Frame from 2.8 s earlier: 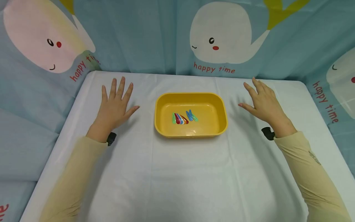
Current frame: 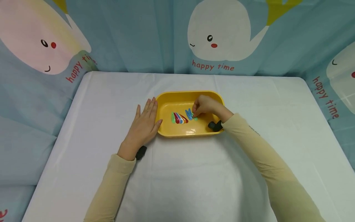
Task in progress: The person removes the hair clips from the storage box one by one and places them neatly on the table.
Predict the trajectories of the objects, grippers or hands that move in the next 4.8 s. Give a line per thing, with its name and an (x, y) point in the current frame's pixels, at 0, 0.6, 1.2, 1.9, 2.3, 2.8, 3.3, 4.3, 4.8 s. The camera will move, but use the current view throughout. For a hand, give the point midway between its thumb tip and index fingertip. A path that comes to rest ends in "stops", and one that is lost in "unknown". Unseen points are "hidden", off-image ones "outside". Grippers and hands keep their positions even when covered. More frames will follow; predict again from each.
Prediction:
green hair clip: (195, 118) (197, 116) (194, 115) (199, 110) (204, 105) (219, 103) (223, 105) (230, 108) (228, 110)
right hand: (191, 115) (193, 115) (191, 113) (196, 108) (202, 103) (217, 102) (221, 104) (229, 107) (227, 110)

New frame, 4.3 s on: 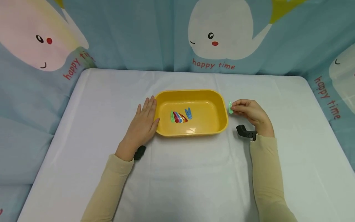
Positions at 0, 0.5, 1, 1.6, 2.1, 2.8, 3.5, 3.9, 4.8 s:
right hand: (229, 107) (227, 109) (227, 110) (227, 110) (228, 110) (230, 109) (232, 106) (228, 100) (205, 98)

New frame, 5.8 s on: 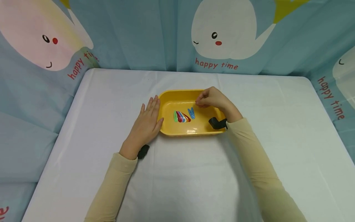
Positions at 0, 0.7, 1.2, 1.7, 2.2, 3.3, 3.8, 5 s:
blue hair clip: (193, 112) (193, 112) (192, 113) (192, 113) (192, 113) (191, 112) (194, 110) (213, 100)
right hand: (194, 103) (191, 108) (191, 112) (189, 114) (190, 114) (189, 111) (193, 110) (212, 101)

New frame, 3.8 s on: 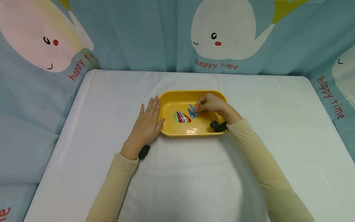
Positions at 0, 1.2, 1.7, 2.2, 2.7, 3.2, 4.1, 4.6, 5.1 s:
blue hair clip: (194, 110) (213, 100) (221, 102) (226, 104) (232, 102) (234, 103) (235, 109) stops
right hand: (193, 110) (212, 101) (220, 104) (226, 106) (231, 103) (233, 104) (234, 109) stops

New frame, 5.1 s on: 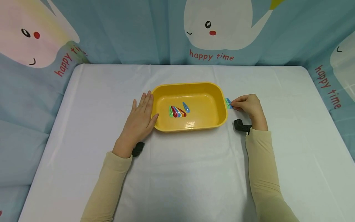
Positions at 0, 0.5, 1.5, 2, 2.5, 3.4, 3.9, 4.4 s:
right hand: (229, 103) (230, 104) (231, 104) (231, 104) (233, 102) (233, 96) (230, 96) (221, 98)

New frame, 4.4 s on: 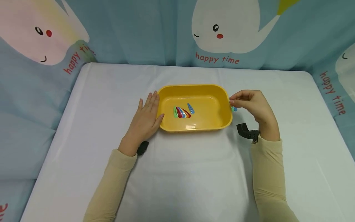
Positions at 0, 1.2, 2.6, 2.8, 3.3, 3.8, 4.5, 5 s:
right hand: (227, 100) (198, 98) (187, 103) (188, 104) (187, 106) stops

